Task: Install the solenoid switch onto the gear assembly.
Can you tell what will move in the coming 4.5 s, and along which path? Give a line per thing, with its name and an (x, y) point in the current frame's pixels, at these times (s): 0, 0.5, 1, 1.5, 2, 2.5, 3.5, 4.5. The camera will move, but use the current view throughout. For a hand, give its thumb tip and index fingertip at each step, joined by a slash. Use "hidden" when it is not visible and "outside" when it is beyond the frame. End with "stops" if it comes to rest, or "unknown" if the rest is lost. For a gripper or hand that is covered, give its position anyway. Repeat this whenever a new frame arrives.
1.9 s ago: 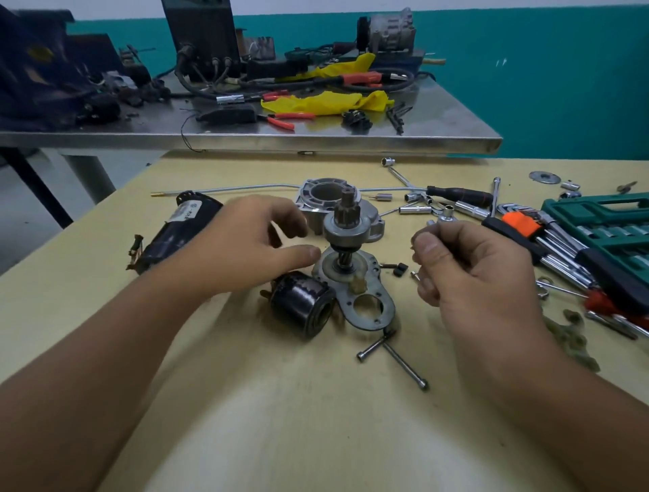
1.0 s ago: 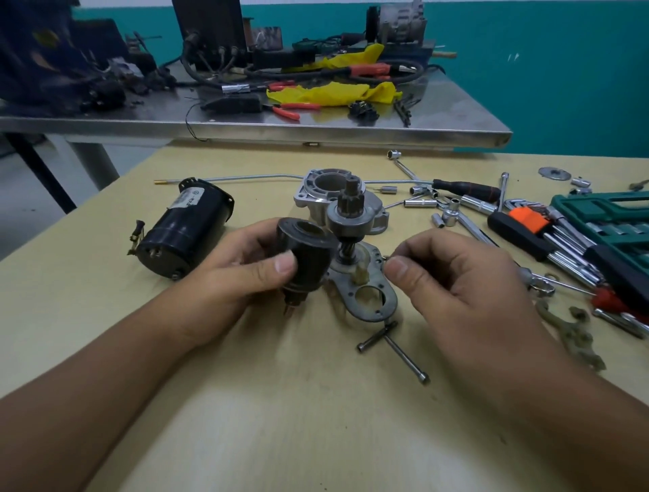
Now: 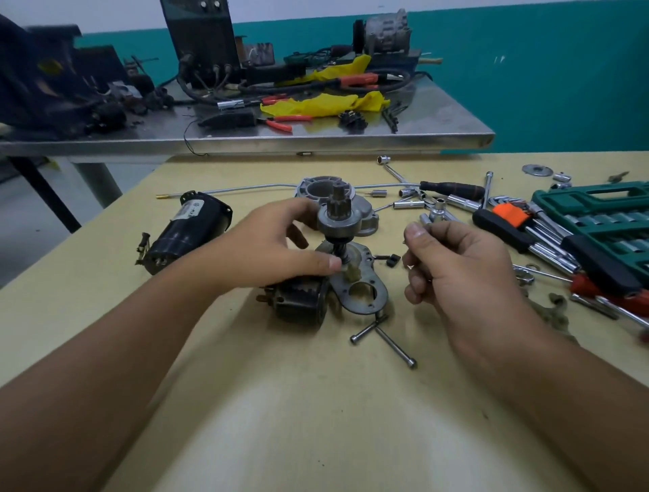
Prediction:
black cylindrical solenoid switch: (299, 299) (299, 299) (299, 299) (299, 299) (299, 299) (299, 299) (299, 299) (349, 254)
gear assembly with pinion shaft and mounting plate: (345, 253) (326, 243) (353, 222) (371, 228) (367, 221) (365, 220) (322, 201) (271, 181)
left hand: (342, 266)/(334, 219) (329, 246)/(333, 235) (356, 223)/(359, 206) (373, 227)/(380, 210) (369, 216)/(376, 197) (370, 214)/(377, 201) (371, 194)/(365, 198) (306, 151)/(313, 174)
right hand: (407, 227)/(403, 243) (403, 233)/(400, 250) (401, 239)/(402, 241) (390, 253)/(402, 263) (406, 246)/(397, 247) (387, 247)/(385, 263) (416, 189)/(359, 237) (341, 283)/(398, 208)

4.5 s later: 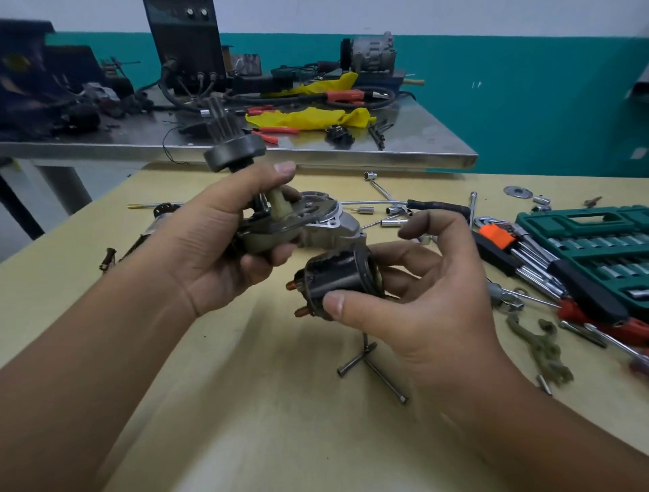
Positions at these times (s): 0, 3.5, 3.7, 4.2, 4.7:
black cylindrical solenoid switch: (340, 281) (372, 274) (370, 295) (381, 279) (398, 291)
gear assembly with pinion shaft and mounting plate: (256, 198) (330, 176) (369, 188) (450, 204) (465, 213)
left hand: (295, 168)/(301, 191) (381, 218)/(387, 241) (388, 249)/(375, 265) (443, 354)/(413, 253) (421, 335)/(419, 280)
right hand: (332, 315)/(394, 233) (363, 279)/(381, 235) (444, 217)/(428, 209) (442, 208)/(405, 231) (444, 218)/(437, 228)

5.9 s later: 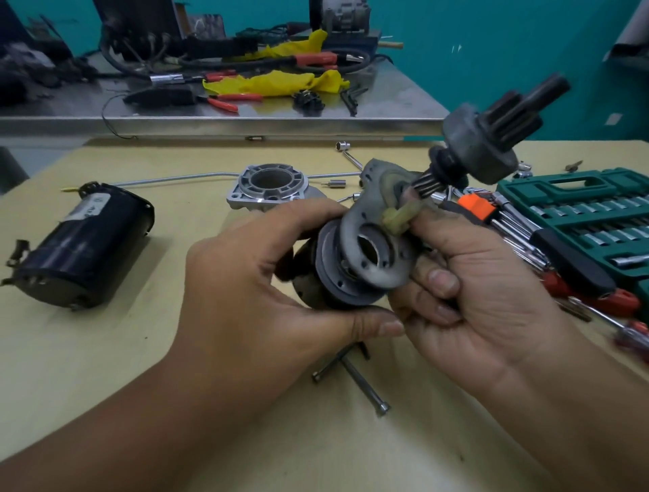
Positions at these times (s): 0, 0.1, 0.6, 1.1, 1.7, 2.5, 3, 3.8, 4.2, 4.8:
black cylindrical solenoid switch: (327, 269) (323, 273) (305, 269) (237, 314) (238, 324) (252, 334) (247, 339) (245, 329) (243, 330) (234, 330)
gear assembly with pinion shaft and mounting plate: (418, 193) (409, 191) (392, 194) (301, 234) (292, 238) (307, 223) (315, 222) (301, 231) (298, 234) (302, 230)
left hand: (424, 328)/(373, 203) (416, 327)/(355, 209) (369, 281)/(313, 234) (286, 336)/(222, 306) (281, 337)/(224, 306) (299, 343)/(239, 315) (306, 350)/(240, 319) (292, 332)/(226, 311) (290, 333)/(230, 311) (278, 352)/(216, 309)
right hand: (404, 192)/(393, 204) (398, 196)/(397, 195) (399, 185)/(408, 227) (380, 293)/(366, 264) (298, 284)/(298, 273) (296, 287)/(286, 284) (303, 301)/(291, 299) (294, 293)/(278, 288) (301, 288)/(285, 288) (286, 305)/(286, 289)

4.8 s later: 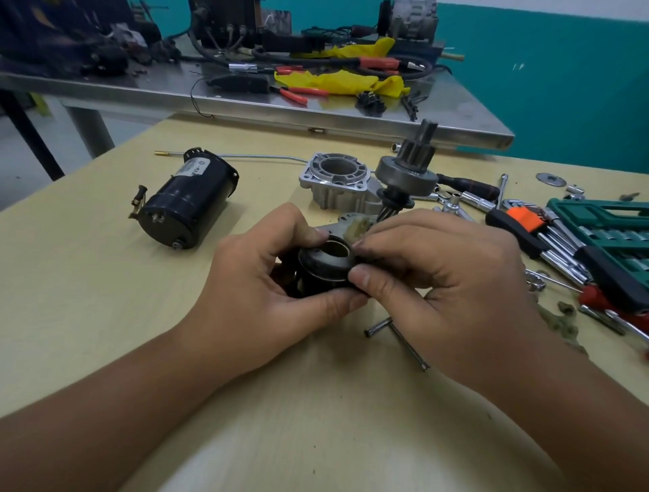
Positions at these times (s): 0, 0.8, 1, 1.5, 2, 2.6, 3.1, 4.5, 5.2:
black cylindrical solenoid switch: (322, 274) (320, 285) (316, 284) (324, 284) (327, 286) (327, 288) (327, 289) (340, 279) (382, 186)
gear assembly with pinion shaft and mounting plate: (390, 203) (388, 211) (385, 209) (389, 210) (385, 208) (381, 210) (379, 210) (417, 218) (488, 196)
left hand: (358, 295)/(307, 257) (343, 297)/(306, 268) (346, 293)/(306, 267) (350, 297)/(312, 270) (358, 294)/(311, 270) (364, 293)/(313, 271) (364, 291)/(313, 271) (373, 296)/(336, 207) (430, 188)/(399, 139)
right hand: (364, 263)/(365, 250) (368, 268)/(362, 252) (367, 272)/(358, 254) (366, 259)/(357, 258) (353, 257)/(363, 258) (355, 257)/(354, 260) (347, 258)/(364, 267) (366, 262)/(387, 209) (458, 187)/(423, 197)

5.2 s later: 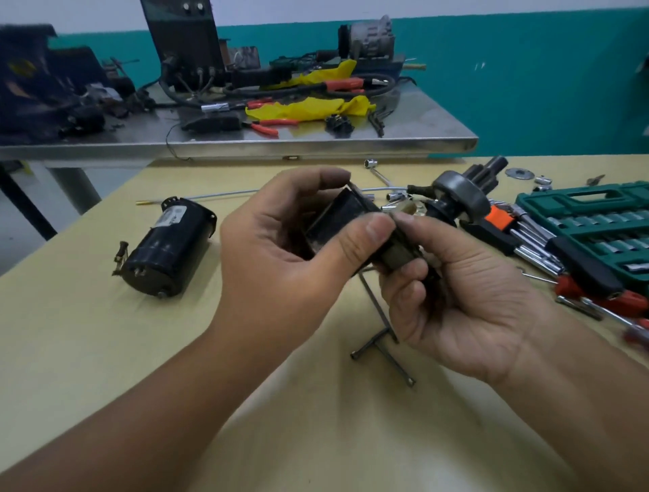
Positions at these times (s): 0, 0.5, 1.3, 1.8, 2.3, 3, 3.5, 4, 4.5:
black cylindrical solenoid switch: (337, 220) (351, 249) (351, 243) (341, 242) (337, 249) (320, 267) (340, 278) (340, 280) (323, 271)
gear assembly with pinion shaft and mounting plate: (431, 218) (456, 229) (439, 222) (432, 228) (434, 226) (422, 235) (415, 236) (410, 244) (380, 238)
left hand: (378, 218)/(346, 175) (408, 248)/(376, 192) (404, 270)/(361, 185) (393, 256)/(349, 173) (393, 258)/(349, 180) (359, 239)/(355, 233) (324, 236)/(344, 235) (325, 235)/(354, 238) (308, 226)/(319, 246)
right hand: (400, 216)/(378, 224) (402, 241)/(377, 245) (435, 201)/(391, 221) (420, 212)/(372, 220) (391, 226)/(383, 227) (348, 249)/(373, 254) (359, 268)/(374, 256) (353, 261)/(366, 266) (363, 256)/(372, 232)

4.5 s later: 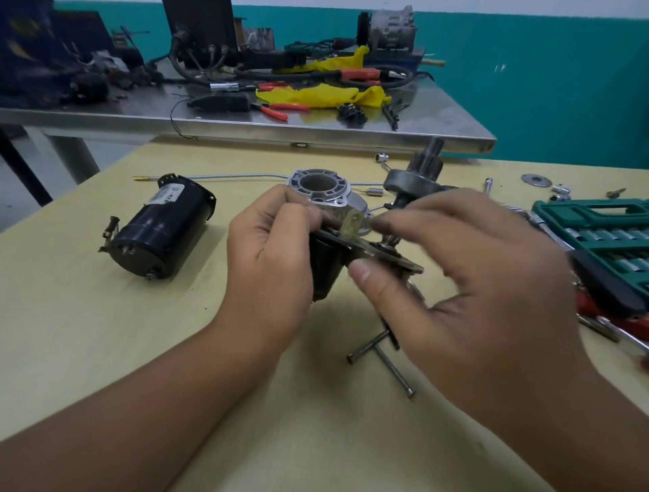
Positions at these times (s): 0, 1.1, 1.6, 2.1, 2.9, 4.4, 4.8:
black cylindrical solenoid switch: (324, 266) (340, 276) (344, 284) (345, 280) (286, 269) (321, 232) (328, 231)
gear assembly with pinion shaft and mounting plate: (390, 235) (410, 242) (423, 245) (413, 221) (348, 275) (367, 272) (370, 276)
small metal screw: hidden hidden hidden hidden (382, 180) (389, 215) (396, 213)
left hand: (312, 216)/(323, 239) (322, 210)/(337, 237) (332, 223)/(345, 240) (343, 232)/(340, 243) (298, 226)/(306, 230) (321, 266)/(329, 207) (357, 259)/(343, 199)
right hand: (371, 253)/(383, 228) (340, 319)/(368, 248) (317, 344)/(329, 256) (380, 257)/(355, 241) (399, 165)/(388, 172) (397, 215)/(389, 219) (407, 212)/(399, 212)

